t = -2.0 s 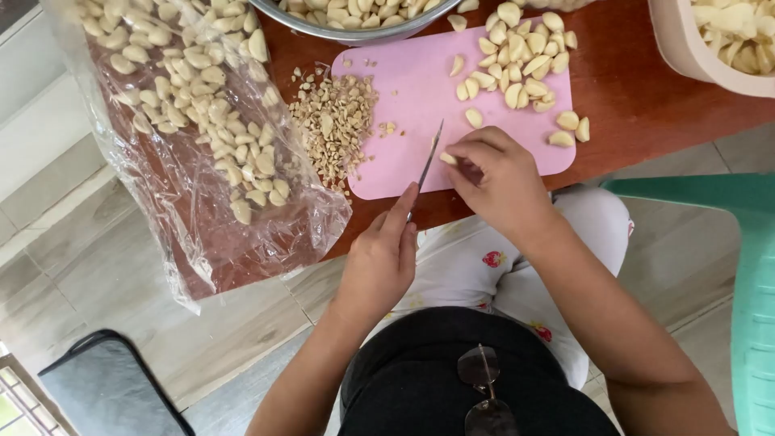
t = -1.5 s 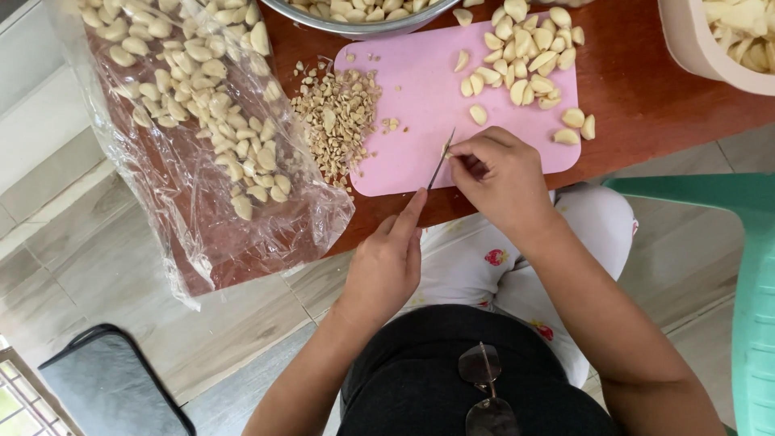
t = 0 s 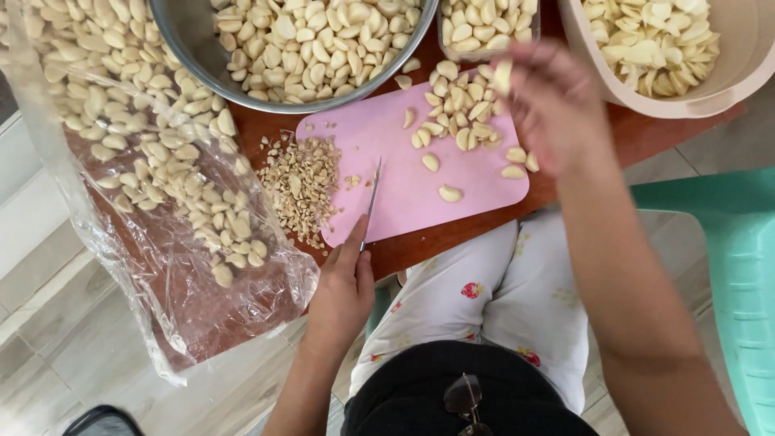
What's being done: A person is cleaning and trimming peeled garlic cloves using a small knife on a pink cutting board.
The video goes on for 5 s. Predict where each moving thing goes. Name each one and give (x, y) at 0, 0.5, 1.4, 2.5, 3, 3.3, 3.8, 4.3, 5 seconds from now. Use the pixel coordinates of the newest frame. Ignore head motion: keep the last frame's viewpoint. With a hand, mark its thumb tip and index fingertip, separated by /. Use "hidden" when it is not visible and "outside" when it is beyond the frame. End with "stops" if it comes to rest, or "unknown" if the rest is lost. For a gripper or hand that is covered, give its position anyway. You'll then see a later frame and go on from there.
small knife: (372, 199) (372, 198) (373, 200) (390, 210) (369, 208) (362, 212) (372, 213) (396, 200) (401, 204)
peeled garlic clove: hidden hidden (491, 138) (390, 197) (438, 190) (499, 172) stops
peeled garlic clove: hidden hidden hidden (490, 142) (490, 142) (490, 142) (477, 154) (418, 184) (409, 185)
left hand: (365, 259)/(362, 219) (364, 259)/(362, 218) (365, 261)/(366, 223) (378, 273)/(382, 232) (360, 268)/(363, 225) (351, 263)/(353, 226) (361, 272)/(363, 232) (385, 262)/(387, 223) (388, 268)/(392, 225)
right hand: (512, 71)/(510, 43) (500, 32)/(500, 41) (491, 139)/(486, 120) (403, 199)/(399, 201) (445, 193)/(443, 189) (501, 166)/(502, 165) (476, 161)/(477, 152) (414, 193)/(411, 182) (413, 190)/(410, 181)

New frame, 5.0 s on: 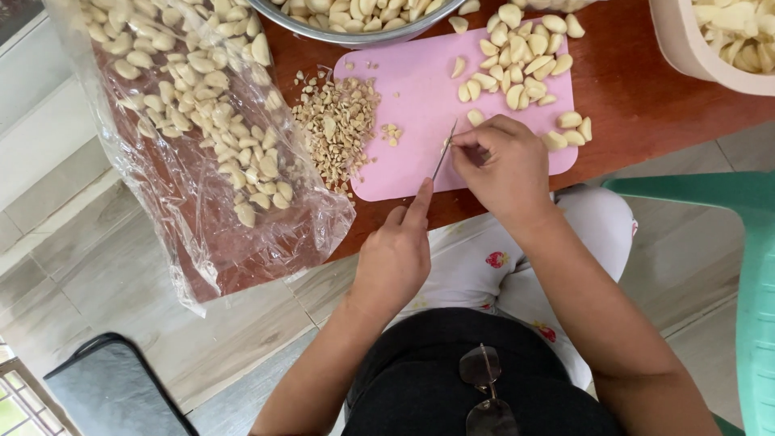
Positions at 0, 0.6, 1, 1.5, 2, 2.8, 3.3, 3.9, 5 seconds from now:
small knife: (441, 161) (422, 149) (434, 151) (443, 162) (444, 162) (425, 154) (430, 155) (444, 156) (423, 142)
peeled garlic clove: (492, 154) (492, 154) (470, 153) (460, 154) (460, 154) hidden hidden hidden hidden
peeled garlic clove: (449, 143) (506, 135) (498, 153) (481, 155) (479, 155) hidden hidden hidden hidden
peeled garlic clove: (475, 117) (475, 117) (475, 117) (475, 117) (475, 117) (475, 117) (460, 137) (457, 137) hidden
left hand: (419, 226)/(428, 183) (401, 215)/(410, 172) (412, 218)/(421, 176) (414, 228)/(429, 184) (411, 229)/(429, 186) (398, 225)/(408, 179) (409, 218)/(420, 176) (419, 220)/(431, 177) (401, 214)/(407, 166)
right hand: (454, 148)/(453, 138) (501, 143)/(495, 124) (481, 161)/(478, 150) (465, 161)/(461, 150) (465, 162)/(462, 151) (475, 4)/outside (467, 146)/(461, 133) (462, 145)/(460, 139) (471, 109)/(468, 99)

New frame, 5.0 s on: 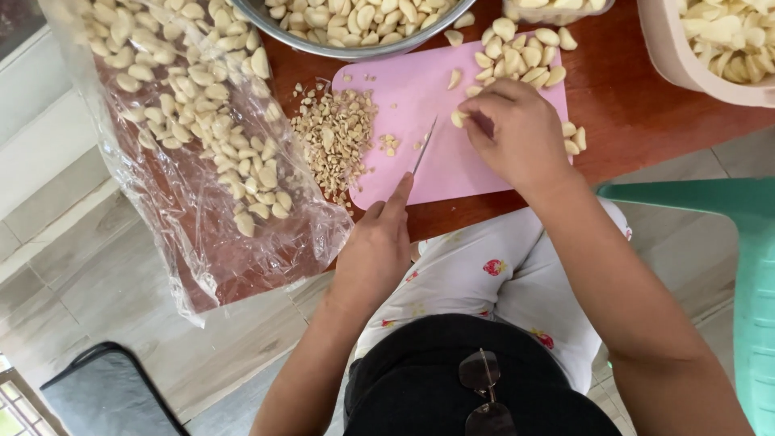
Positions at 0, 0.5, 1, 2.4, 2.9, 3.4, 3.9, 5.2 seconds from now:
small knife: (421, 154) (434, 169) (437, 171) (431, 168) (429, 162) (430, 164) (441, 182) (371, 101)
peeled garlic clove: (459, 119) (457, 125) (457, 125) (441, 151) (451, 147) (469, 148) (471, 140) hidden
left hand: (399, 224)/(405, 177) (410, 233)/(421, 190) (413, 242)/(425, 192) (406, 229)/(420, 189) (405, 216)/(418, 176) (406, 227)/(417, 186) (416, 232)/(429, 193) (366, 159)/(362, 105)
right hand: (468, 121)/(464, 111) (453, 157)/(453, 149) (451, 156)/(455, 151) (448, 153)/(446, 149) (452, 155)/(454, 140) (475, 158)/(471, 140) (474, 146)/(472, 133) unknown

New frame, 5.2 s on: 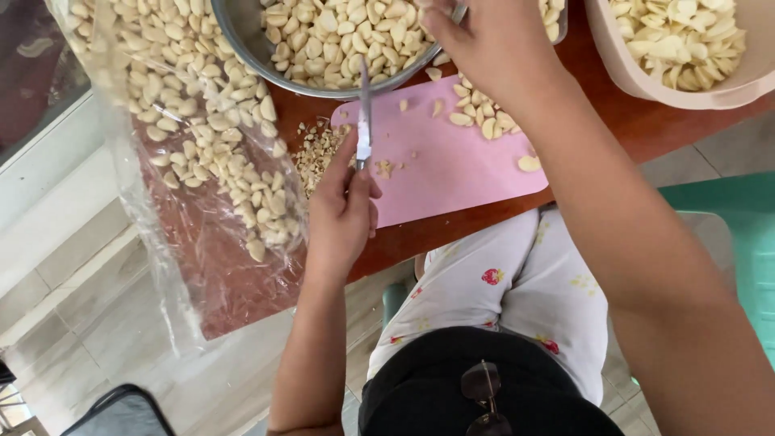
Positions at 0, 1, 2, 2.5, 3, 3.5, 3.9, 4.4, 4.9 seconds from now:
small knife: (364, 125) (450, 89) (444, 144) (418, 159) (406, 158) (413, 166) (432, 185) stops
peeled garlic clove: hidden (505, 139) (497, 154) (529, 136) (528, 140) (526, 144) stops
peeled garlic clove: hidden hidden hidden hidden hidden (470, 142) (452, 170) stops
left hand: (363, 175)/(357, 129) (416, 119)/(418, 108) (426, 193)/(431, 154) (401, 209)/(402, 173) (394, 211)/(391, 174) (402, 219)/(401, 181) (415, 239)/(418, 201) (411, 240)/(421, 199) (409, 234)/(418, 196)

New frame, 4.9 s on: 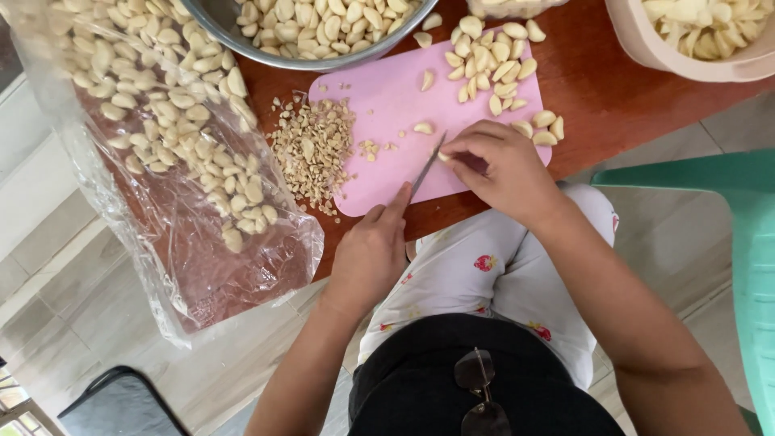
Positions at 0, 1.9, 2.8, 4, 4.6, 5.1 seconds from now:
small knife: (424, 172) (401, 172) (414, 171) (422, 168) (426, 168) (431, 169)
peeled garlic clove: hidden hidden (531, 90) (479, 143) (448, 157) (447, 156)
left hand: (397, 227)/(406, 185) (385, 232)/(383, 189) (396, 233)/(398, 189) (399, 233)/(408, 190) stops

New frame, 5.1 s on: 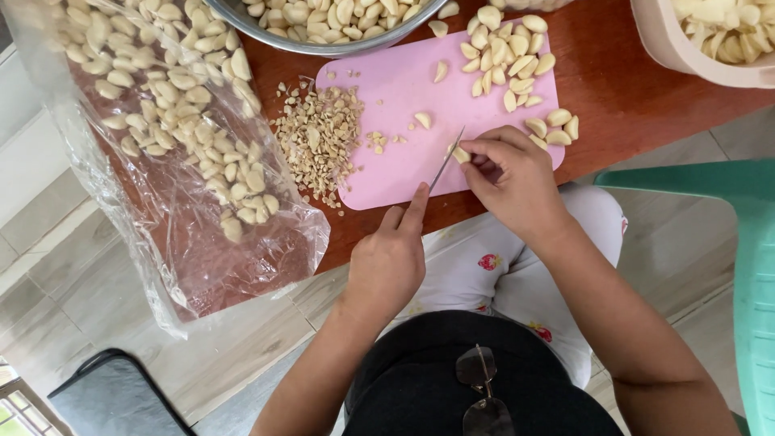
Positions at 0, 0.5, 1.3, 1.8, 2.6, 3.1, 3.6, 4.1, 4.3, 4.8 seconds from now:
small knife: (442, 166) (434, 164) (394, 169) (408, 164) (424, 161) (424, 156) (399, 151) (410, 159) (415, 161) (420, 154)
peeled garlic clove: (460, 154) (487, 142) (541, 112) stops
small peeled garlic clove: (423, 120) (423, 120) (428, 125) (452, 145) (445, 133) (447, 130) (449, 88) (456, 133) stops
slender peeled garlic clove: (440, 70) (440, 70) (440, 70) (440, 70) (440, 70) (440, 70) (432, 86) (437, 132) stops
left hand: (410, 232)/(424, 187) (406, 229)/(417, 184) (378, 227)/(380, 186) (389, 232)/(393, 188) (404, 223)/(410, 180) (398, 221)/(405, 175) (381, 219)/(380, 171) (391, 224)/(396, 181) (395, 225)/(400, 182) (399, 215)/(406, 172)
right hand: (467, 165)/(461, 146) (495, 154)/(490, 132) (430, 132)/(425, 119) (452, 150)/(470, 128) (444, 140)/(451, 119) (454, 131)/(452, 111) (441, 94)/(430, 83) (440, 139)/(438, 112) stops

